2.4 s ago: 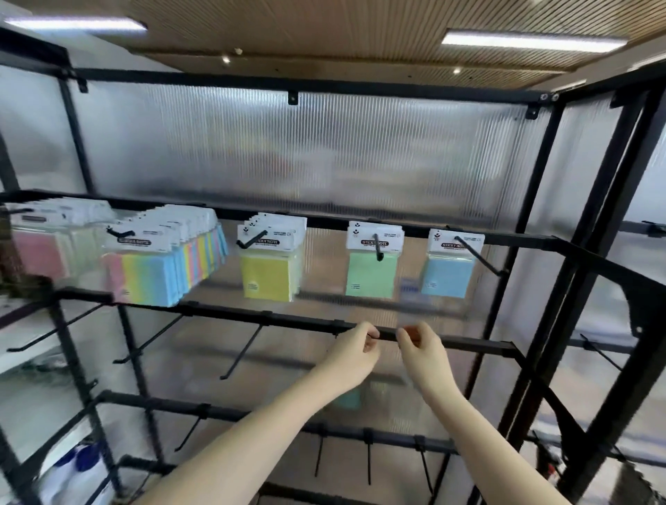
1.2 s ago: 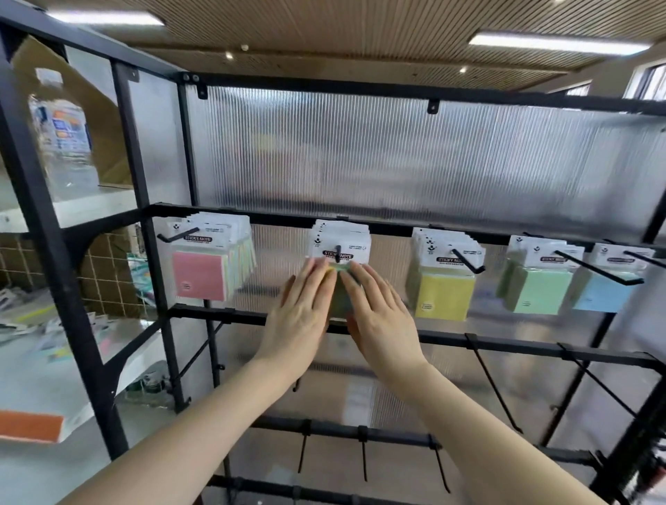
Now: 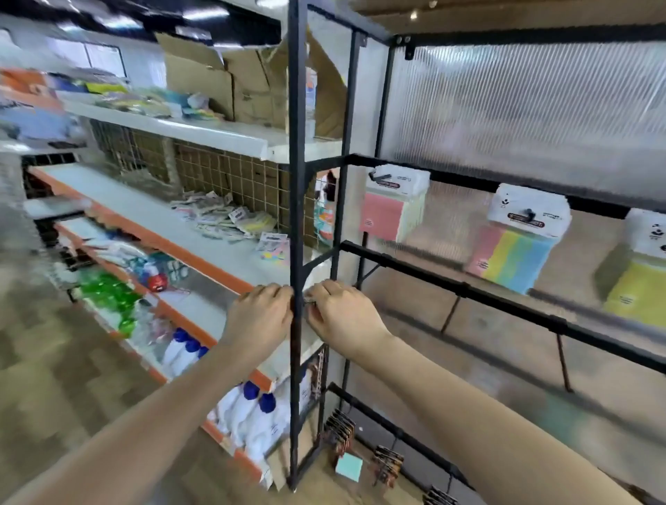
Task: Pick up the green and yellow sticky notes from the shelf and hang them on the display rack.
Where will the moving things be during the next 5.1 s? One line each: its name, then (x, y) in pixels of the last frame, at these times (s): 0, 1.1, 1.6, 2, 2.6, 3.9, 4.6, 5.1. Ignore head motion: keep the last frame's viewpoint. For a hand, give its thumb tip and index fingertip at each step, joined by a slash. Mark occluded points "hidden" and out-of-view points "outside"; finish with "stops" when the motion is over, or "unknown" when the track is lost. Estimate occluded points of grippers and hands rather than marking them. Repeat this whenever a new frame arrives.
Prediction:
green sticky note pack: hidden hidden (211, 215) (211, 215) (212, 213) (216, 224) (219, 239) (251, 277)
yellow sticky note pack: hidden (262, 225) (262, 225) (262, 225) (263, 227) (267, 250) (242, 303) (278, 348)
left hand: (283, 310)/(283, 307) (177, 260)/(185, 256) (190, 232)/(195, 227) (204, 224)/(209, 218) (210, 224)/(216, 216) (221, 217)/(222, 223) (232, 233)/(226, 222) (263, 253)/(281, 265)
right hand: (309, 302)/(311, 292) (198, 256)/(207, 255) (224, 235)/(229, 230) (236, 228)/(242, 216) (239, 225)/(244, 218) (260, 237)/(263, 236) (249, 274)/(238, 270) (308, 318)/(281, 321)

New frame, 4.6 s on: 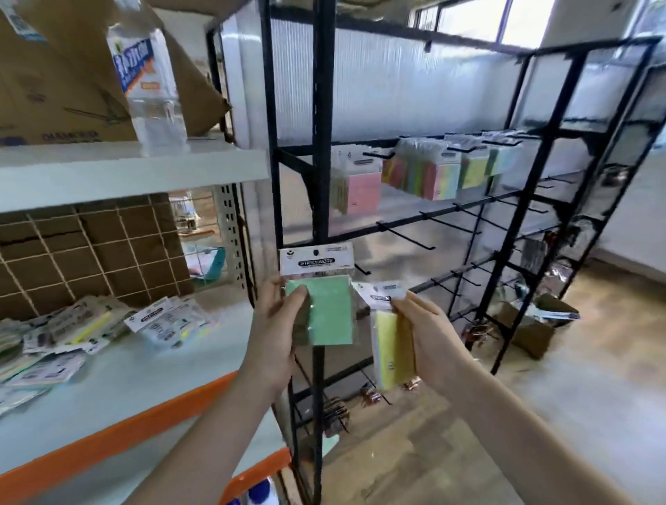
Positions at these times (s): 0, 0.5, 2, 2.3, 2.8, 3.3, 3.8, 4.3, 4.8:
green sticky note pack: (322, 301) (427, 287) (515, 175) (506, 179) (489, 185) (540, 169) (557, 158) (553, 158) (516, 154)
yellow sticky note pack: (389, 335) (496, 305) (520, 154) (511, 156) (480, 155) (483, 167) stops
left hand: (304, 290)/(300, 279) (416, 260)/(413, 264) (505, 152)/(510, 158) (499, 155)/(492, 170) (479, 162)/(479, 174) (531, 148)/(532, 164) (557, 135)/(545, 151) (550, 135)/(544, 149) (513, 146)/(499, 148)
right hand: (387, 300)/(381, 304) (505, 263)/(506, 278) (521, 143)/(522, 153) (508, 145)/(507, 158) (487, 154)/(486, 156) (546, 150)/(535, 163) (562, 136)/(562, 148) (555, 134)/(554, 148) (524, 145)/(524, 146)

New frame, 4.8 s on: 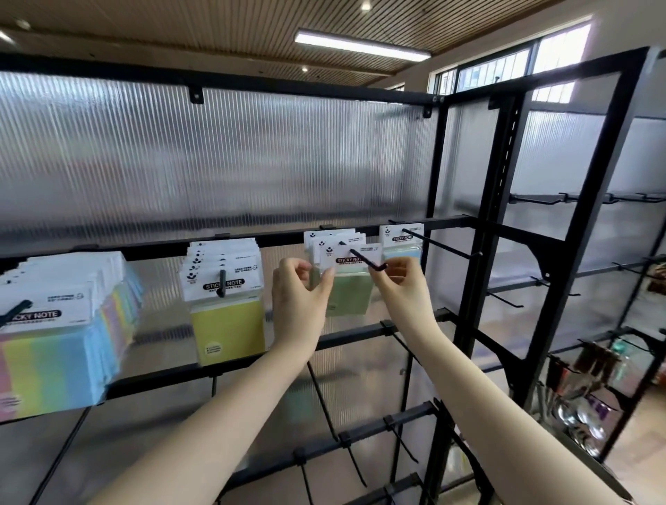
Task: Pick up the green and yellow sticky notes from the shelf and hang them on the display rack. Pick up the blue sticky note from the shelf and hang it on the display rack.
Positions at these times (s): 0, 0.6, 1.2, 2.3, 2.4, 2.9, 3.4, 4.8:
left hand: (329, 267)/(308, 268) (305, 312)/(302, 321) (235, 408)/(234, 408) unknown
right hand: (372, 262)/(382, 262) (360, 299)/(371, 306) (275, 379)/(277, 383) unknown

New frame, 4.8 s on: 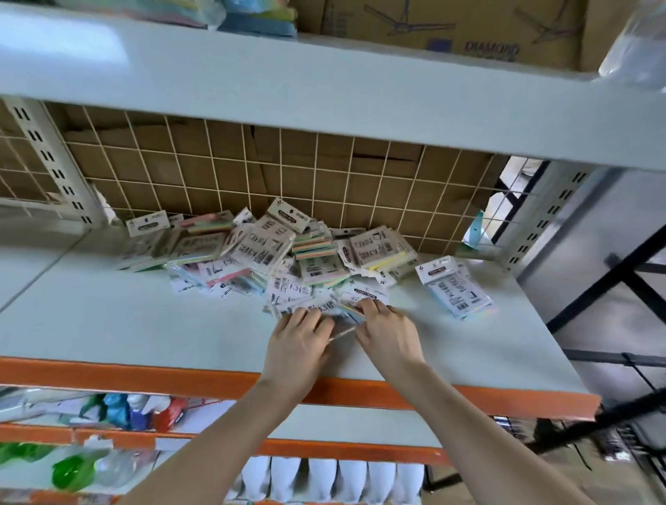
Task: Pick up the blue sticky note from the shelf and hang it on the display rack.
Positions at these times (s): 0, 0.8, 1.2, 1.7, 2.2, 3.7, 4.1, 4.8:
blue sticky note pack: (318, 310) (351, 323) (518, 371) outside outside outside outside outside
blue sticky note pack: (360, 301) (429, 325) (582, 374) outside outside outside outside outside
left hand: (319, 362)/(326, 333) (340, 345)/(339, 325) (482, 366)/(483, 357) outside outside outside outside outside
right hand: (360, 318)/(358, 303) (440, 335)/(440, 330) (581, 395)/(566, 368) outside outside outside outside outside

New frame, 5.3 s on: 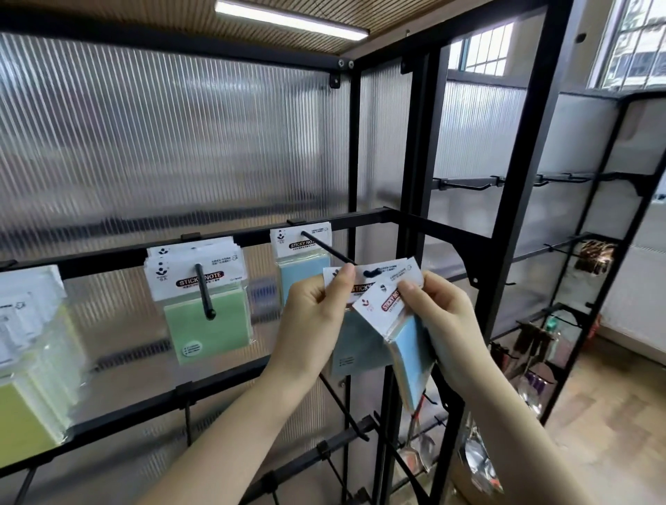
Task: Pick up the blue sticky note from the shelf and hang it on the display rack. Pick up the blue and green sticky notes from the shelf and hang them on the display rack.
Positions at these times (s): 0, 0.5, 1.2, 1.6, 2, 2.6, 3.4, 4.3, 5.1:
blue sticky note pack: (357, 325) (314, 278) (303, 281) (303, 281) (303, 281) (303, 281) hidden hidden hidden
blue sticky note pack: (405, 335) (357, 299) (374, 340) (378, 316) (372, 322) (334, 297) (309, 274) (309, 274) hidden
left hand: (352, 264)/(371, 286) (300, 250)/(285, 256) (303, 296)/(306, 315) (361, 266)/(336, 309) (352, 275)/(332, 323) (312, 266)/(292, 267) (297, 296)/(282, 311) outside unknown
right hand: (400, 282)/(390, 295) (356, 254)/(361, 251) (385, 293)/(387, 309) (400, 266)/(398, 287) (392, 271)/(388, 292) (351, 265)/(365, 257) (330, 294)/(339, 296) outside unknown

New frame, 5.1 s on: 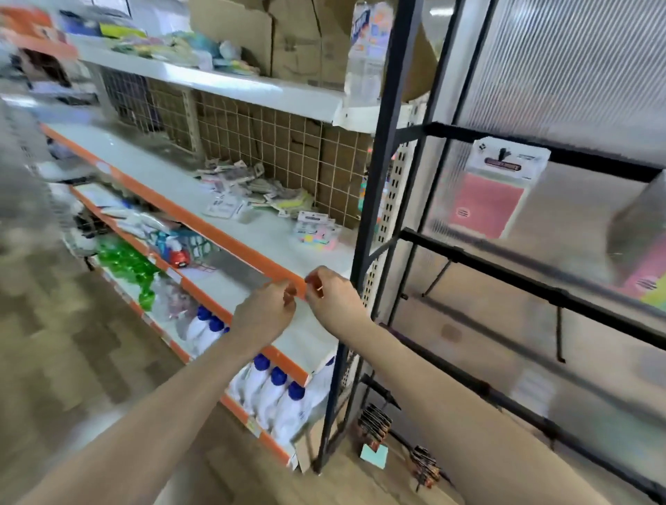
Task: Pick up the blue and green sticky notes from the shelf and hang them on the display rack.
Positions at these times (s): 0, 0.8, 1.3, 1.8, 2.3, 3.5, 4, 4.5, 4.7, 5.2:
blue sticky note pack: (226, 206) (226, 206) (226, 206) (219, 197) (204, 186) (248, 210) (259, 219) (314, 264) (359, 294) (647, 369)
green sticky note pack: hidden hidden hidden (257, 196) (257, 196) (283, 215) (303, 265) (401, 346) (482, 416) outside
left hand: (287, 294)/(296, 290) (227, 235)/(233, 225) (226, 216)/(231, 203) (218, 206)/(214, 204) (198, 186)/(196, 198) (255, 201)/(254, 200) (263, 201)/(270, 210) (325, 237)/(328, 252) (364, 261)/(385, 277) outside/(657, 343)
right hand: (305, 282)/(308, 282) (253, 231)/(257, 233) (246, 207)/(251, 205) (249, 203)/(255, 193) (253, 204)/(255, 199) (284, 208)/(287, 218) (322, 244)/(317, 248) (443, 323)/(419, 327) (546, 397)/(505, 397) outside

